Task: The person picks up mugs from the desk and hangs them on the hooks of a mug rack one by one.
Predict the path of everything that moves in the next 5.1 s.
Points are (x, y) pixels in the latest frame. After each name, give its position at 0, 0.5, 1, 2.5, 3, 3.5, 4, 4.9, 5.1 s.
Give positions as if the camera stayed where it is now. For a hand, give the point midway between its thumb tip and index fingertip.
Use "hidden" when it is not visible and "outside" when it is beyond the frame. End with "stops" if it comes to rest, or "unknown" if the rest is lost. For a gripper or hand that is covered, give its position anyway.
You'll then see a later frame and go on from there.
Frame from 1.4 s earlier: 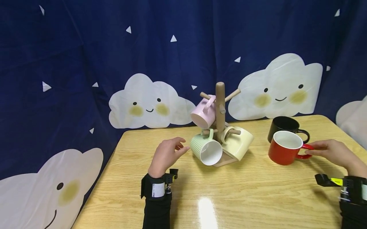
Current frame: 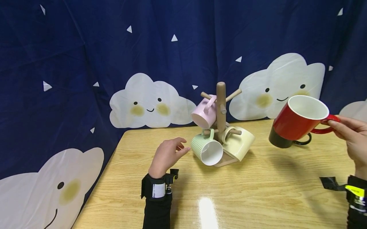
red mug: (300, 118) (275, 127) (241, 136) (208, 156) (210, 151) (209, 152) (208, 151) (213, 131) (215, 130)
left hand: (190, 146) (191, 146) (193, 147) (199, 137) (212, 141) (213, 144) (211, 142) (210, 123) (210, 122)
right hand: (329, 119) (300, 124) (264, 133) (230, 149) (232, 145) (230, 147) (243, 139) (277, 124) (275, 125)

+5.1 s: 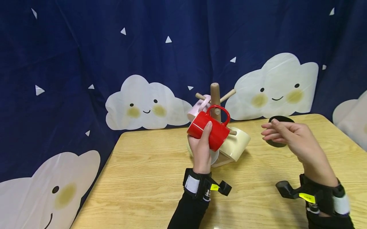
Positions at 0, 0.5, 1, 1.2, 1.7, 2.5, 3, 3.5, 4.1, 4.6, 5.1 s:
red mug: (209, 131) (210, 128) (210, 127) (212, 127) (220, 129) stops
left hand: (205, 122) (205, 120) (205, 120) (203, 121) (201, 121) (159, 127) (161, 127) (178, 137) (185, 150) (188, 150) unknown
right hand: (268, 125) (266, 126) (264, 127) (264, 126) (262, 127) (276, 123) (275, 123) (264, 133) (255, 136) (237, 97) unknown

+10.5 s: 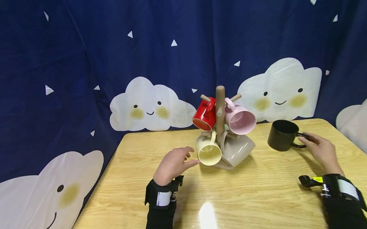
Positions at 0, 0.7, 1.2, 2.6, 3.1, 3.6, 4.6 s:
black mug: (283, 135) (284, 136) (292, 131) (269, 131) (234, 142) (215, 152) (214, 159)
left hand: (198, 157) (198, 157) (197, 156) (197, 156) (201, 157) (199, 153) (218, 146)
right hand: (304, 134) (302, 140) (311, 135) (310, 128) (267, 138) (242, 149) (240, 154)

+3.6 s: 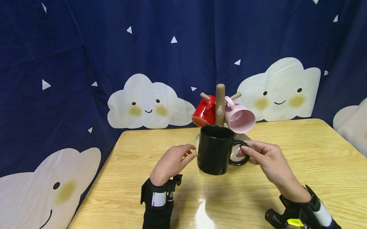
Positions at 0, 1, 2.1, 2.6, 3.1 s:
black mug: (216, 150) (214, 158) (200, 132) (208, 130) (211, 130)
left hand: (198, 152) (217, 145) (196, 124) (204, 122) (206, 122)
right hand: (241, 148) (239, 153) (277, 125) (281, 125) (287, 123)

